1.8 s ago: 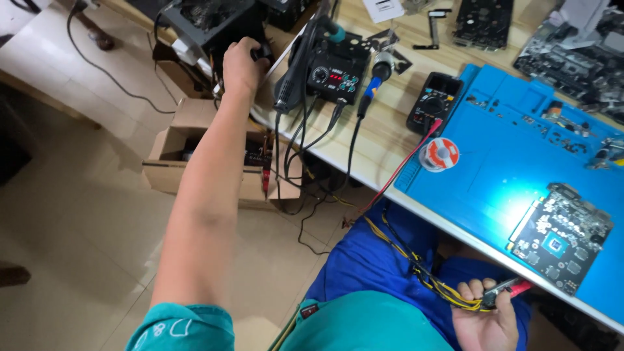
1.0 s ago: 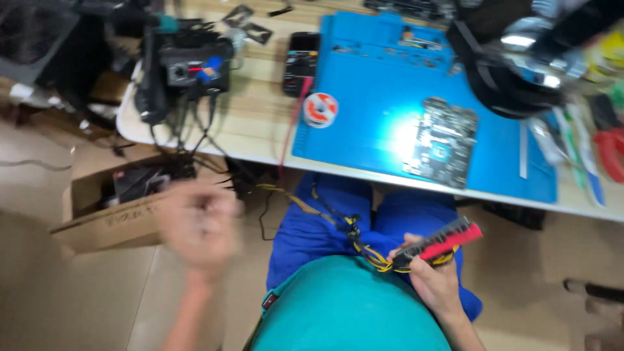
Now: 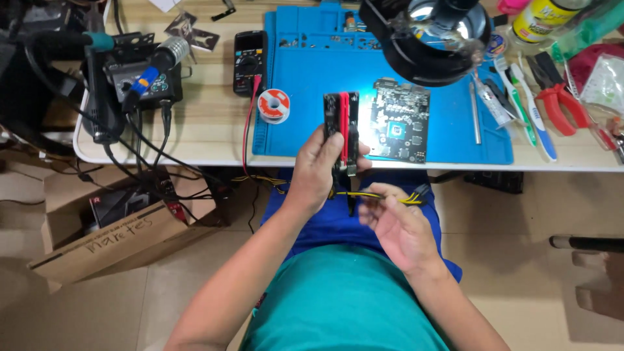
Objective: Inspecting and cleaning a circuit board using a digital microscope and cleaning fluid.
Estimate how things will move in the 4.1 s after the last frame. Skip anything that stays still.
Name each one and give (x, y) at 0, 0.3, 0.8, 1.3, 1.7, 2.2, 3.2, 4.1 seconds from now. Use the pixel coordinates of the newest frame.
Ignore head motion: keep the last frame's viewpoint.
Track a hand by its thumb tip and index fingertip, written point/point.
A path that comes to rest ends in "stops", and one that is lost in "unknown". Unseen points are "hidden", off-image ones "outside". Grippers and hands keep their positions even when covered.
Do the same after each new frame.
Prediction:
black and red PCIe riser card with yellow cable: (341, 129) (332, 126) (333, 142) (330, 113) (330, 112) (329, 110) (353, 106) (345, 99)
bare graphics card circuit board: (401, 121) (401, 121) (401, 121) (401, 121) (390, 117) (393, 103) (391, 107) (382, 100)
left hand: (340, 135)/(350, 133) (316, 122)/(349, 127) (314, 141)/(357, 139) (316, 90)/(340, 107) (318, 91)/(341, 106) (319, 89)/(343, 115) (349, 102)/(346, 76) (352, 106)/(341, 82)
right hand: (387, 200)/(368, 185) (365, 231)/(360, 224) (338, 194)/(340, 195) (399, 143)/(441, 131) (402, 128)/(422, 120) (413, 104)/(424, 93) (409, 110)/(422, 85) (397, 111)/(403, 88)

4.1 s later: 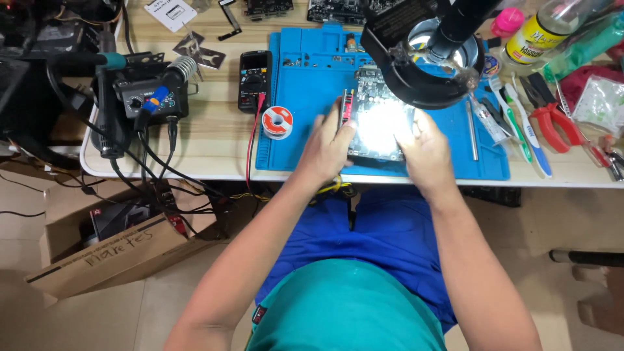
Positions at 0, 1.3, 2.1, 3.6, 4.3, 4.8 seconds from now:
black and red PCIe riser card with yellow cable: (346, 115) (346, 129) (360, 126) (359, 127) (357, 129) (355, 131)
bare graphics card circuit board: (382, 116) (378, 132) (389, 133) (390, 137) stops
teal digital microscope with ring light: (434, 49) (434, 49) (434, 49) outside stops
left hand: (352, 121)/(342, 98) (346, 160)/(340, 123) (351, 162)/(349, 130) (346, 160)/(350, 130) stops
right hand: (396, 126)/(401, 104) (416, 137)/(413, 127) (444, 142)/(440, 135) (440, 37)/(462, 6) (445, 39)/(461, 0) (446, 41)/outside

